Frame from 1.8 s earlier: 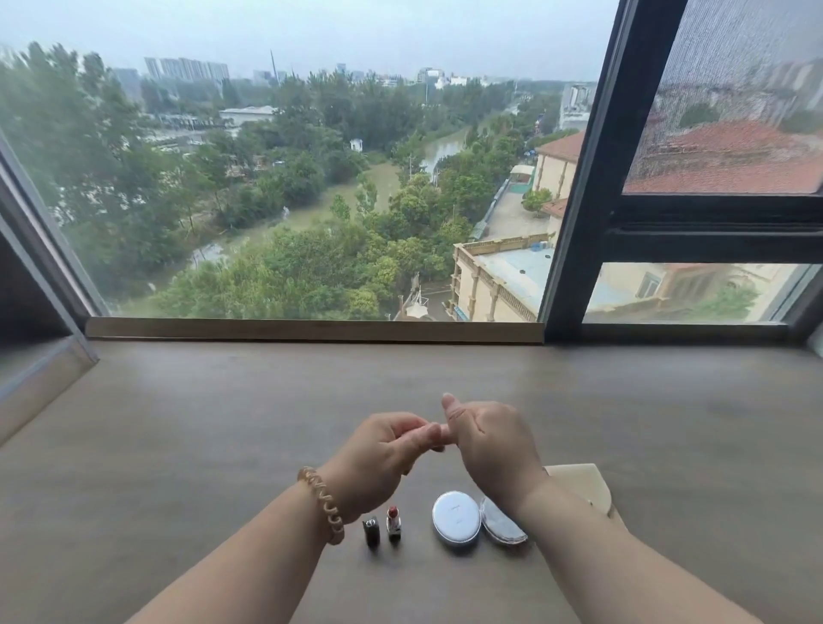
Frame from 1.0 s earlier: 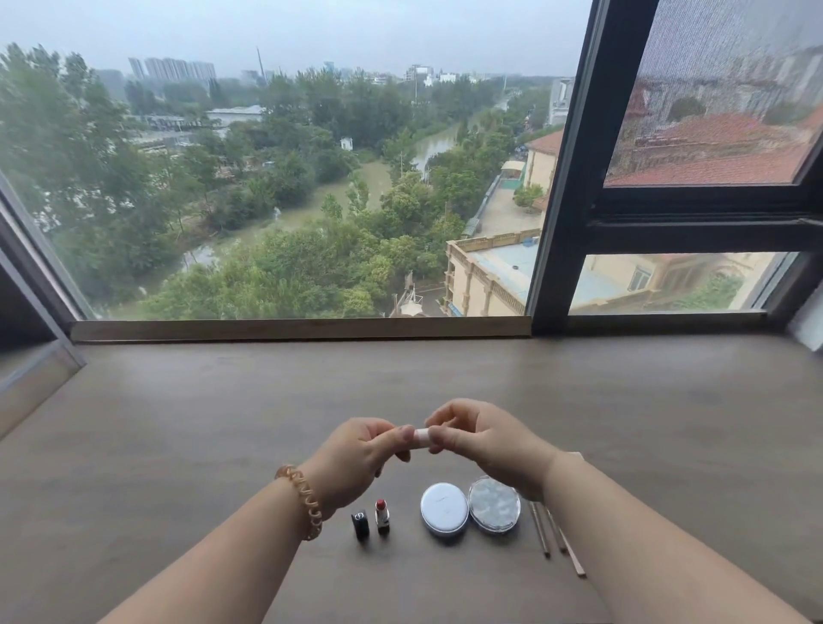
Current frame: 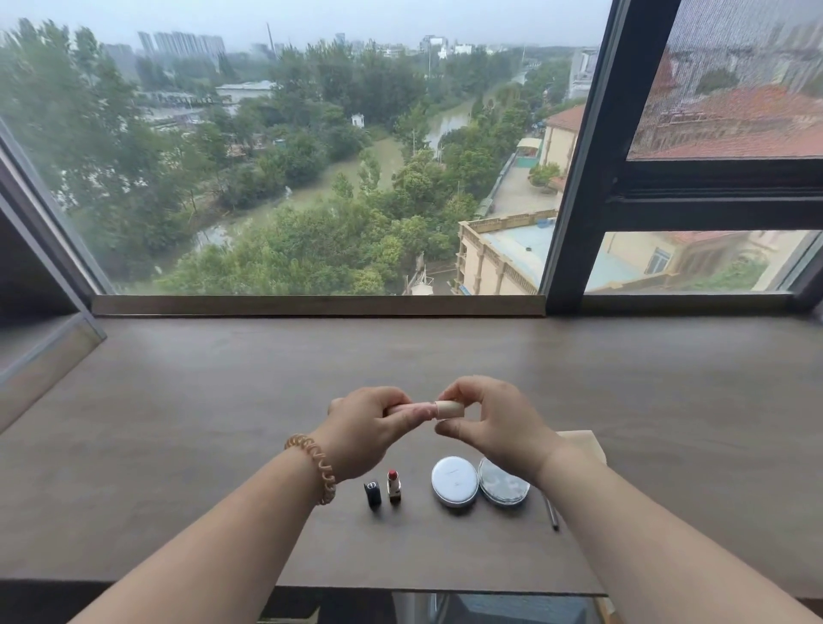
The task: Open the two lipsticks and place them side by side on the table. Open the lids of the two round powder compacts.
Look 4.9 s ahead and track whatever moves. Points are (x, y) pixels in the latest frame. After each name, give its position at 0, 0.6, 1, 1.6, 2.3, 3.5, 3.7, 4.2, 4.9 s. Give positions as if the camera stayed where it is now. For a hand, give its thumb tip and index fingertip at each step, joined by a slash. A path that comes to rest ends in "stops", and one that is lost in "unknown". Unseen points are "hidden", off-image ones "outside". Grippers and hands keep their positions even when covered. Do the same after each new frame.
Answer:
pink lip gloss tube: (409, 412) (411, 430) (389, 446) (401, 508) (401, 500) hidden hidden hidden hidden
lip gloss cap with applicator: (449, 409) (448, 425) (471, 434) (419, 477) (410, 479) hidden hidden hidden hidden
smooth silver round compact: (454, 481) (454, 481) (454, 481) (454, 481) hidden (489, 394) (504, 374) (509, 374) (515, 398)
left hand: (433, 401)/(411, 425) (423, 422)/(405, 448) (399, 465)/(391, 457) (405, 500)/(400, 502) (413, 506)/(398, 510) (508, 391)/(495, 359) (526, 372)/(505, 348) (539, 375)/(546, 368) (529, 400)/(534, 394)
right hand: (433, 425)/(440, 414) (452, 436)/(453, 427) (467, 439)/(470, 436) (413, 488)/(418, 475) (408, 492)/(408, 463) (492, 410)/(483, 379) (522, 386)/(504, 365) (535, 385)/(509, 364) (553, 329)/(536, 356)

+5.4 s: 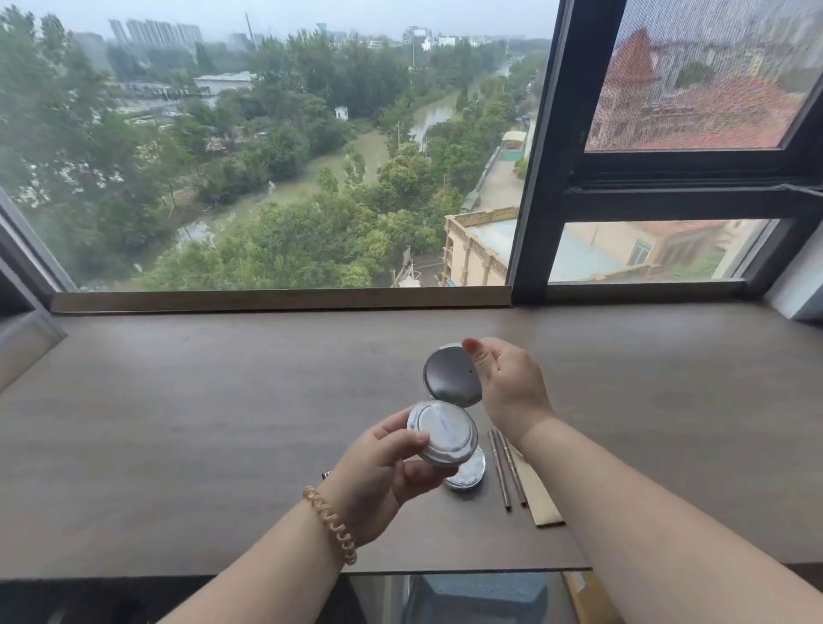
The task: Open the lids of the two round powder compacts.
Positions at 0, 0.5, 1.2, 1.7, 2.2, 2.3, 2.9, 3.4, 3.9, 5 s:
smooth silver round compact: (442, 431) (430, 483) (408, 492) (412, 491) (417, 479) stops
round compact with clear patterned lid: (467, 471) (467, 471) (467, 471) (457, 464) (445, 422) (445, 417) (424, 437) (444, 466) (467, 487) (459, 487)
left hand: (435, 446)/(453, 417) (425, 500)/(434, 471) (400, 501)/(394, 493) (408, 492)/(394, 491) (463, 433)/(436, 402) (463, 427)/(441, 398) (433, 450)/(445, 411) (444, 472)/(452, 461) (466, 503)/(466, 478) (463, 495)/(445, 483)
right hand: (467, 335)/(481, 376) (448, 416)/(446, 418) (462, 481)/(458, 452) (457, 481)/(451, 433) (450, 419)/(441, 407) (449, 416)/(440, 407) (440, 405)/(420, 406) (455, 405)/(454, 432) (479, 433)/(478, 443) (461, 429)/(463, 440)

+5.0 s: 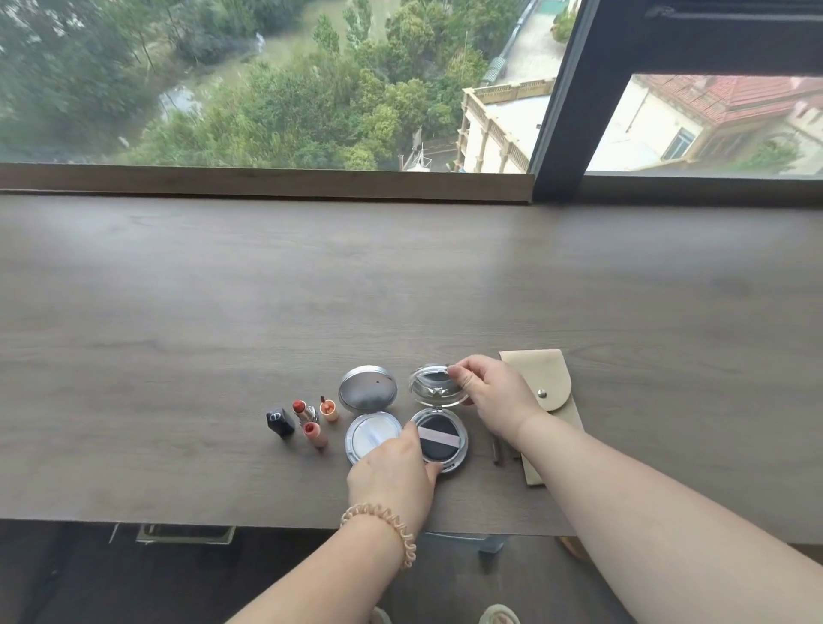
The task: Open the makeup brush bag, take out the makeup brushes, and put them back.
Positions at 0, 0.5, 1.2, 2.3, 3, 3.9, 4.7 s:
brown makeup pencil: (496, 449) (496, 449) (597, 364) outside (510, 429) (502, 433) (502, 433)
brown makeup pencil: (511, 405) (511, 405) (511, 405) (511, 405) (511, 405) (511, 405) (558, 387)
small brown pencil cap: hidden hidden hidden (415, 424) (482, 424) (486, 441) (486, 441)
left hand: (442, 449)/(422, 430) (447, 439)/(431, 402) (520, 368)/(515, 313) (409, 409)/(423, 434) (489, 424)/(466, 430) (482, 405)/(467, 417) (527, 377)/(506, 320)
right hand: (447, 367)/(448, 381) (484, 448)/(507, 448) (593, 331)/(604, 331) outside/(822, 323) (497, 455)/(492, 399) (499, 427)/(516, 424) (577, 362)/(584, 381)

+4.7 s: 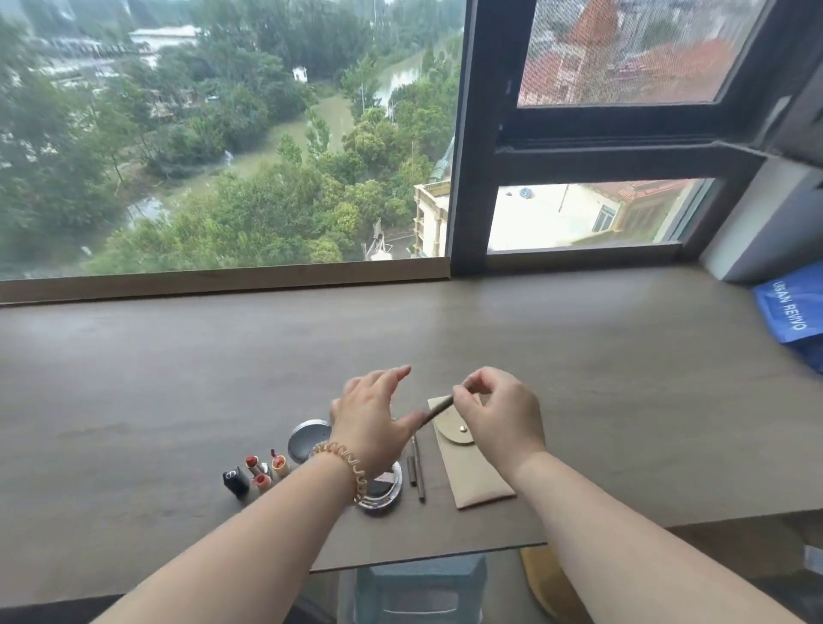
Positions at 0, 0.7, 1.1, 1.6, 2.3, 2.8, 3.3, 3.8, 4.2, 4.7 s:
brown makeup pencil: (444, 405) (495, 363) (492, 373) (648, 381) (450, 450) (442, 460) (446, 468) stops
small brown pencil cap: hidden hidden hidden (317, 423) hidden hidden (430, 473) (430, 473) hidden hidden
beige makeup brush pouch: (469, 454) (469, 454) (469, 454) (469, 454) (469, 454) (469, 454) (466, 447) (475, 413) (457, 431) (442, 492)
left hand: (424, 402)/(409, 363) (454, 375)/(449, 406) (459, 385)/(445, 414) (317, 414)/(318, 446) (437, 458)/(421, 450) (433, 457)/(415, 446) (420, 451)/(409, 443) (456, 402)/(443, 404) (456, 421)/(462, 406) (456, 493)/(459, 465)
right hand: (457, 386)/(464, 399) (479, 339)/(474, 365) (484, 348)/(478, 372) (646, 358)/(632, 378) (448, 489)/(437, 432) (447, 475)/(440, 425) (459, 436)/(460, 416) (485, 389)/(484, 399) (456, 402)/(451, 389) (498, 347)/(505, 378)

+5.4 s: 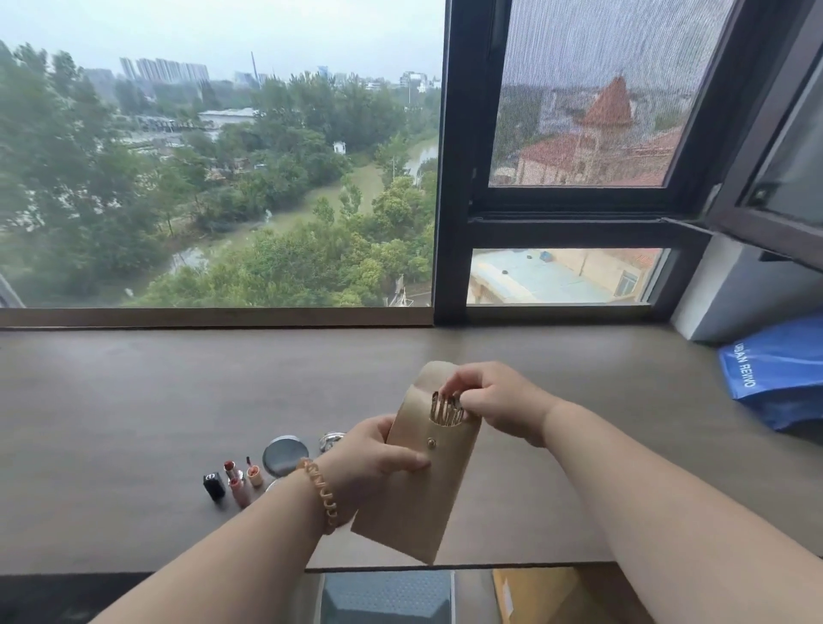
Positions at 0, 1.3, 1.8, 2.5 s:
beige makeup brush pouch: (417, 473) (399, 467) (403, 474) (434, 508)
bunch of makeup brushes: (446, 409) (418, 424) (429, 400) (428, 448)
left hand: (429, 464)/(436, 442) (411, 469)/(418, 440) (415, 469)/(424, 443) (425, 521)/(412, 495)
right hand: (464, 402)/(439, 401) (407, 419)/(406, 411) (429, 378)/(423, 362) (445, 477)/(449, 446)

